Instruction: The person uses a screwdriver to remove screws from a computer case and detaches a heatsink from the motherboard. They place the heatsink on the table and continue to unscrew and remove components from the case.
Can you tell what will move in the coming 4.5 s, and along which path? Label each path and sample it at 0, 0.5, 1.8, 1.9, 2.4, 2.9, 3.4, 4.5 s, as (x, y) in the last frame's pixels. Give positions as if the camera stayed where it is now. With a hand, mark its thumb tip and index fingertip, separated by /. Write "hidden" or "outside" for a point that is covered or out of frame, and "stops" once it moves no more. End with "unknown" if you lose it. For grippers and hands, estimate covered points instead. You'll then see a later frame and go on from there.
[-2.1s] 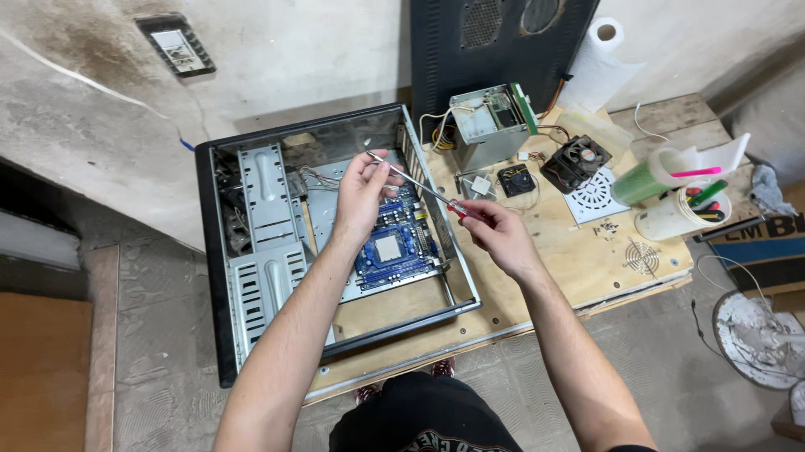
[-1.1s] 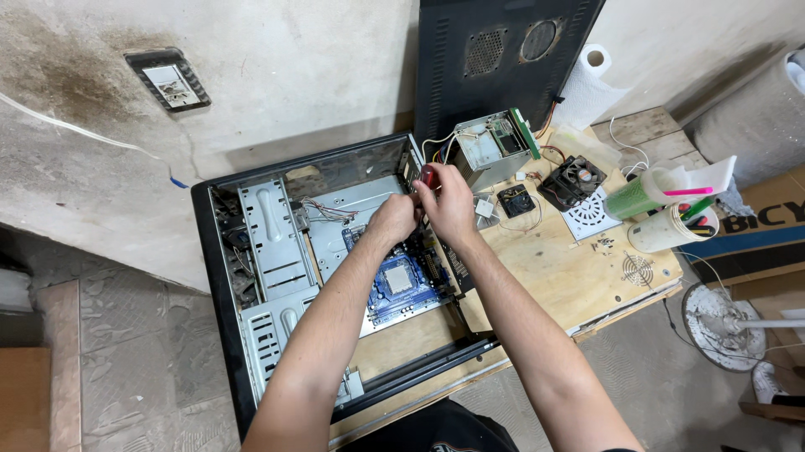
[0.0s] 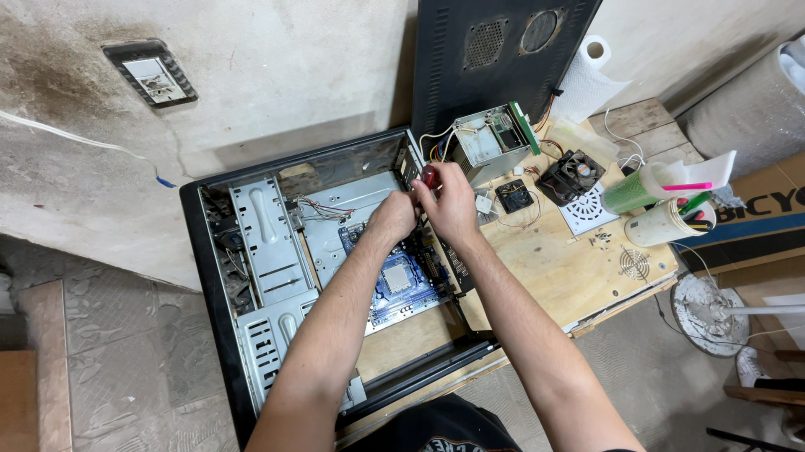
right hand: (415, 179)/(429, 165) (413, 185)/(425, 164) (416, 183)/(416, 161) (421, 185)/(421, 155) (427, 185)/(423, 156) (424, 188)/(425, 156) (420, 188)/(424, 157) (423, 195)/(423, 155)

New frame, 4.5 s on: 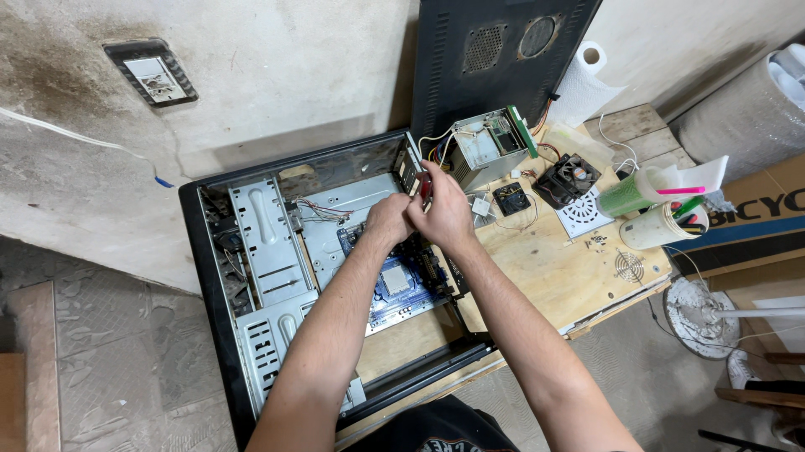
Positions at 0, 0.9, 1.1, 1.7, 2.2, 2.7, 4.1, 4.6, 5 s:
red-handled screwdriver: (424, 187) (416, 175) (409, 154) (375, 140) (413, 158) (472, 182) (489, 204) (504, 201) (387, 192)
left hand: (419, 212)/(415, 216) (414, 208)/(410, 208) (411, 194)/(407, 196) (381, 168)/(395, 179) (422, 179)/(437, 190) (471, 217)/(478, 229) (482, 239)/(486, 253) (477, 233)/(484, 244) (383, 215)/(389, 211)
right hand: (422, 198)/(423, 159) (414, 187)/(427, 160) (421, 182)/(423, 168) (417, 198)/(410, 198) (448, 247)/(454, 231) (572, 262)/(575, 255) (625, 256)/(614, 253) (529, 218)/(527, 192) (381, 204)/(390, 190)

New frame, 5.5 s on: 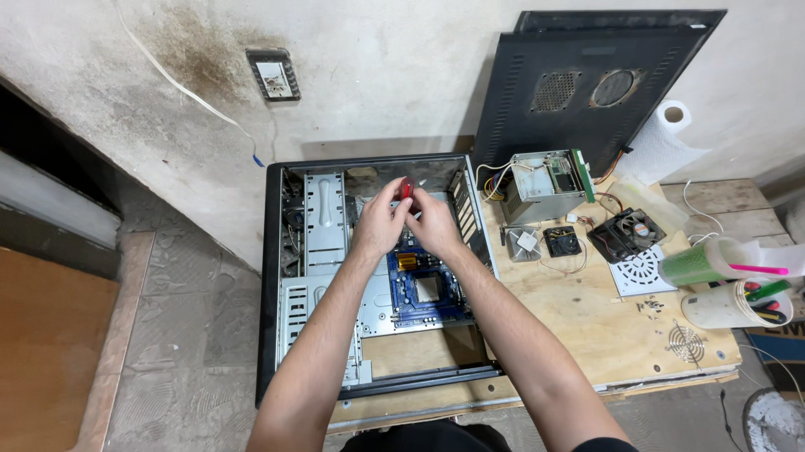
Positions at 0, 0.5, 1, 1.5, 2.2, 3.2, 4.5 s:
left hand: (409, 200)/(405, 175) (402, 203)/(399, 182) (401, 198)/(407, 182) (407, 206)/(406, 193) (403, 202)/(405, 190) (405, 200)/(406, 189) (409, 204)/(413, 195)
right hand: (401, 204)/(406, 201) (395, 209)/(397, 204) (390, 217)/(395, 215) (393, 225)/(400, 218) (387, 221)/(390, 215) (391, 214)/(391, 201) (391, 221)/(395, 199)

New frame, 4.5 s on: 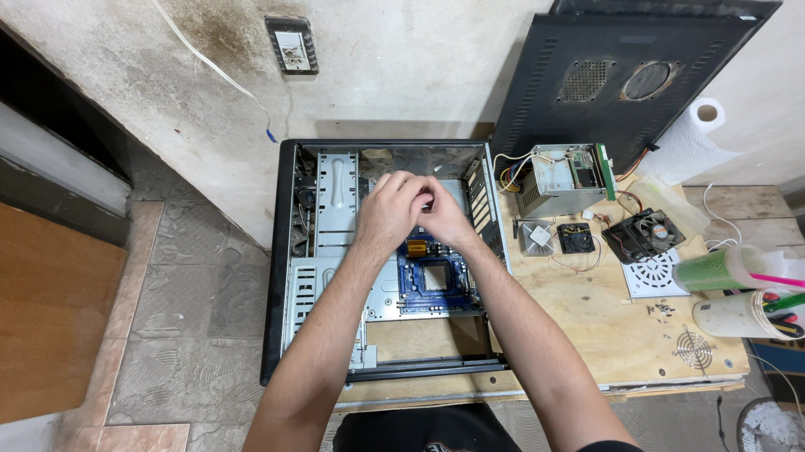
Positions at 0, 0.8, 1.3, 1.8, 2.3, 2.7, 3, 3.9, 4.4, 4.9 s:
red-handled screwdriver: (421, 197) (418, 193) (417, 192) (415, 191) (415, 192) (413, 187) (406, 181) (387, 176) (572, 262) (515, 294)
left hand: (424, 194)/(428, 185) (421, 191)/(420, 186) (420, 192)/(420, 181) (420, 192)/(418, 179) (421, 197)/(422, 181) (417, 192)/(419, 172) (411, 180)/(409, 160) (379, 154)/(365, 133) (594, 277)/(613, 259) (561, 318)/(572, 310)
right hand: (403, 210)/(409, 188) (402, 206)/(405, 189) (407, 208)/(408, 189) (403, 208)/(404, 187) (407, 211)/(408, 191) (407, 207)/(404, 186) (423, 211)/(414, 200) (438, 225)/(443, 216) (581, 284)/(575, 275) (670, 343)/(667, 337)

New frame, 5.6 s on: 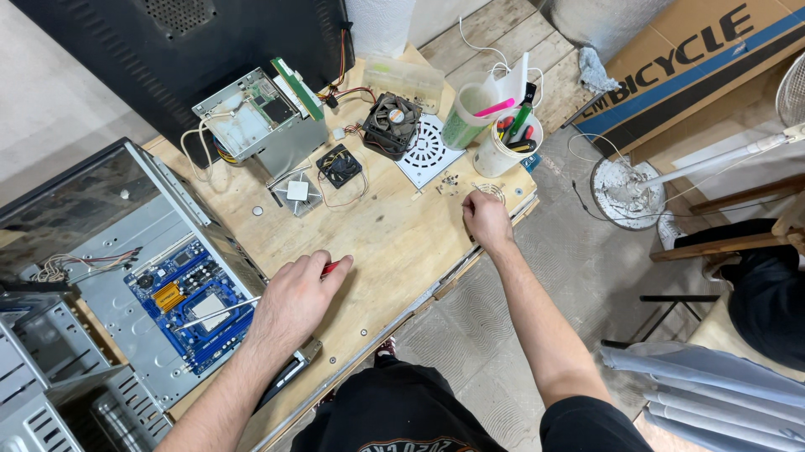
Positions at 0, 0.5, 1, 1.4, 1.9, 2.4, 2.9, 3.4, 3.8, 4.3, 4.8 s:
red-handled screwdriver: (264, 298) (306, 262) (71, 308) (109, 259) (132, 240) (134, 239) (141, 237) (165, 220) (165, 218) (151, 226) (149, 231)
blue motherboard: (195, 301) (195, 301) (195, 301) (195, 301) (195, 301) (195, 301) (195, 301) (217, 289) (215, 287) (202, 297) (204, 297)
left hand: (331, 280)/(343, 264) (325, 260)/(309, 257) (81, 300)/(42, 275) (26, 298)/(8, 277) (168, 309)/(169, 293) (226, 329)/(192, 277) (243, 341)/(211, 283) (255, 253)/(237, 238) (250, 249)/(234, 242) (231, 263)/(212, 254) (239, 261)/(222, 250)
right hand: (466, 210)/(467, 206) (406, 195)/(405, 187) (117, 332)/(108, 312) (94, 276)/(93, 274) (116, 241)/(108, 238) (104, 237)/(108, 237) (112, 235)/(124, 234) (137, 211)/(142, 214) (139, 208)/(145, 212) (120, 221)/(118, 215) (119, 224)/(121, 222)

